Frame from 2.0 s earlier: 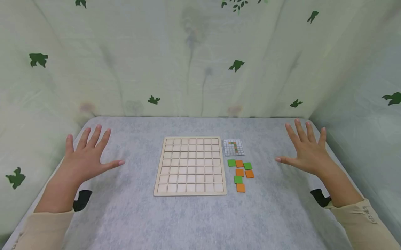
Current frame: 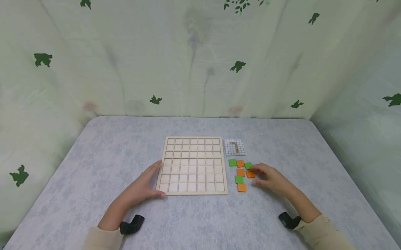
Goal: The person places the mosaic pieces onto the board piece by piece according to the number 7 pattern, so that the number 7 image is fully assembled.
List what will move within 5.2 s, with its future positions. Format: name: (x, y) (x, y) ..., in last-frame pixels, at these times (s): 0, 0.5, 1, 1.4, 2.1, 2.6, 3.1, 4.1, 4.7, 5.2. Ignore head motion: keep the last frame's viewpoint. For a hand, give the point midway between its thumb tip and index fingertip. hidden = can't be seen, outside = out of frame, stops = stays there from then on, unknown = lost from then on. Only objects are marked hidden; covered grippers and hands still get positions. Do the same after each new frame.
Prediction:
orange square tile: (250, 174) (250, 174) (244, 161) (210, 145) (189, 144) (186, 147) stops
green square tile: (248, 165) (248, 165) (248, 165) (248, 165) (248, 165) (248, 165) (248, 165) (248, 165) (249, 166) (245, 157)
right hand: (244, 175) (244, 175) (237, 162) (205, 146) (184, 144) (181, 146) (182, 145) (234, 158) (242, 166) (238, 157)

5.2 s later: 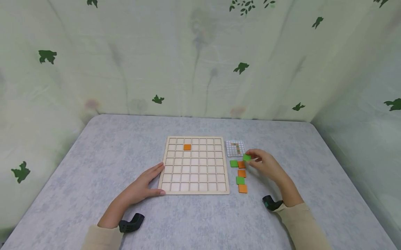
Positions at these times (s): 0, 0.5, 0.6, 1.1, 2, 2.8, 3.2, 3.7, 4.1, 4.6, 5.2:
green square tile: (247, 158) (216, 140) (210, 138) (198, 143) (195, 147) stops
orange square tile: (242, 165) (242, 165) (242, 165) (242, 165) (242, 165) (242, 165) (242, 165) (242, 164) (241, 156) (216, 140) (202, 148)
right hand: (239, 157) (211, 140) (205, 139) (192, 143) (189, 145) (224, 152) (233, 161) (235, 163) (233, 156) (210, 141) (197, 146)

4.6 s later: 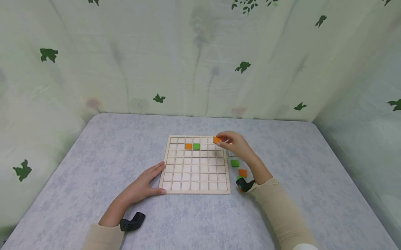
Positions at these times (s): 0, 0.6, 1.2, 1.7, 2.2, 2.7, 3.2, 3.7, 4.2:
orange square tile: (217, 140) (203, 147) stops
green square tile: (235, 163) (235, 163) (235, 163) (235, 163) (235, 163) (235, 163) (222, 148) (205, 150) (204, 154)
right hand: (211, 141) (198, 145) (198, 144) (214, 143) (228, 158) (228, 163) (216, 148) (198, 150) (197, 153)

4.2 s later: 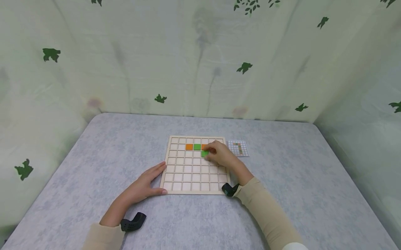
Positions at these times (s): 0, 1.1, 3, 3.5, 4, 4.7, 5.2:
orange square tile: hidden (244, 173) (205, 162) stops
right hand: (198, 153) (237, 171) (200, 161) (206, 155) (230, 168) (235, 177) (234, 175)

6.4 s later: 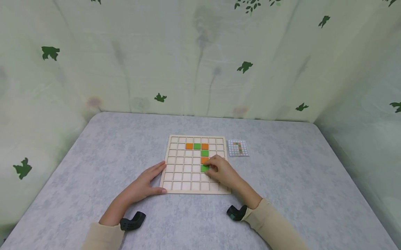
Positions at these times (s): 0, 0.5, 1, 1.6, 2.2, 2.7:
orange square tile: (245, 189) (245, 189) (245, 189) (243, 183) (211, 172) hidden
right hand: (198, 169) (208, 165) (233, 181) (235, 184) (205, 174) unknown

